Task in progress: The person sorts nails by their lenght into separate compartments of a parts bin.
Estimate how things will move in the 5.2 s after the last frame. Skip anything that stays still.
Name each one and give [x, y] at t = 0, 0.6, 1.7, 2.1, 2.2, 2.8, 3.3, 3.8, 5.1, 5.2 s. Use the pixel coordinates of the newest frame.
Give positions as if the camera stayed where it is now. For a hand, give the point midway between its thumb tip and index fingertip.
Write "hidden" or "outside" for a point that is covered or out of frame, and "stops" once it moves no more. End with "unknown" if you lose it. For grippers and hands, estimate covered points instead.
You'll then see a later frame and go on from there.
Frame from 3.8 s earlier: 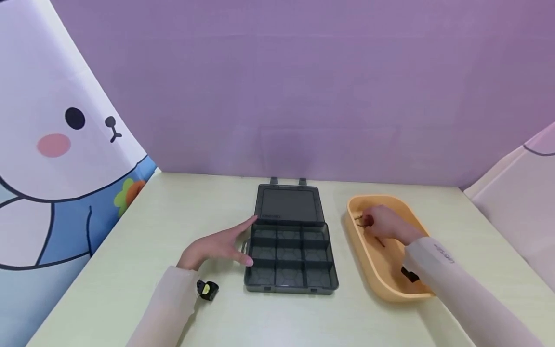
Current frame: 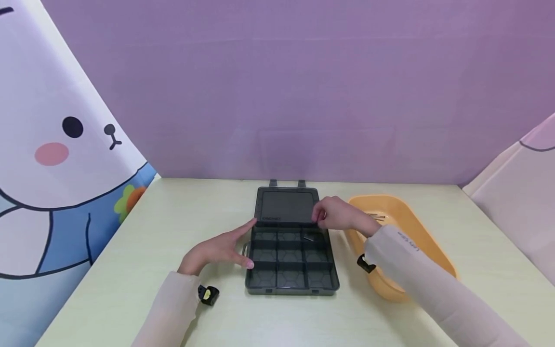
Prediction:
thin metal nail: hidden [375, 245] [375, 245] [377, 246] [377, 247] [372, 242] [369, 234] [369, 221] [336, 227] [329, 226]
right hand: [316, 223] [345, 209] [365, 234] [365, 239] [365, 240] [368, 240] [370, 237] [375, 226] [338, 228] [334, 228]

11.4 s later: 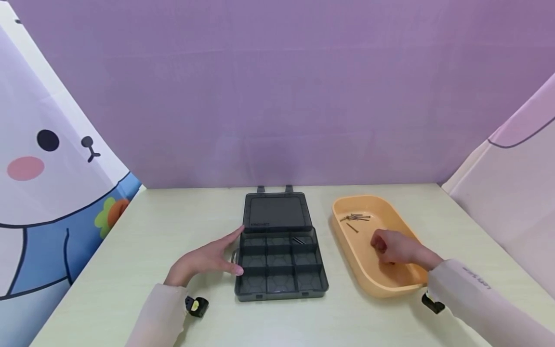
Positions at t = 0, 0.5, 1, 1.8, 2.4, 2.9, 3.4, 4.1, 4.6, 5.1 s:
long metal nail: [385, 257] [374, 253] [376, 255] [387, 246] [384, 228] [368, 219] [354, 212] [327, 210] [316, 216] [306, 225]
right hand: [377, 253] [376, 258] [377, 261] [389, 250] [385, 232] [370, 222] [352, 215] [328, 213] [315, 218] [306, 224]

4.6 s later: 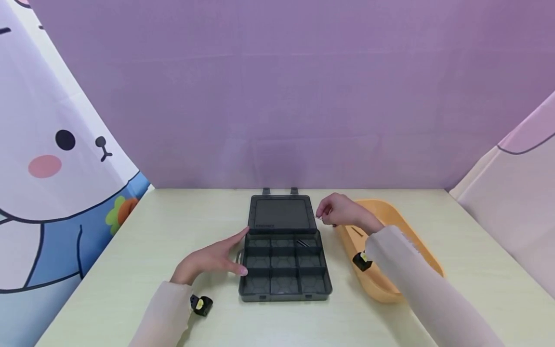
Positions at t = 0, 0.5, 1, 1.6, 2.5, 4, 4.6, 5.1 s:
long metal nail: [321, 219] [310, 227] [304, 229] [302, 243] stops
right hand: [320, 221] [310, 226] [304, 230] [305, 230] [330, 217] [362, 221] stops

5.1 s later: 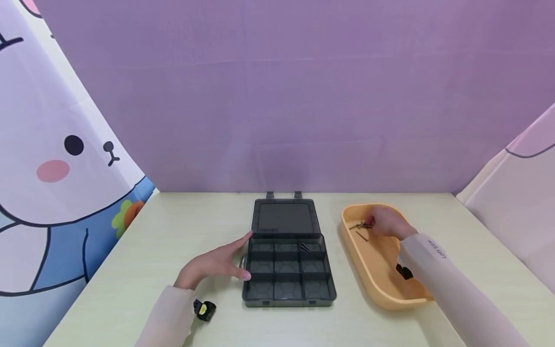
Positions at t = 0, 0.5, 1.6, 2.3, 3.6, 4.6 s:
thin metal nail: hidden hidden hidden [364, 224] [360, 227] [329, 225]
right hand: [367, 228] [366, 228] [366, 234] [372, 229] [365, 228] [333, 228]

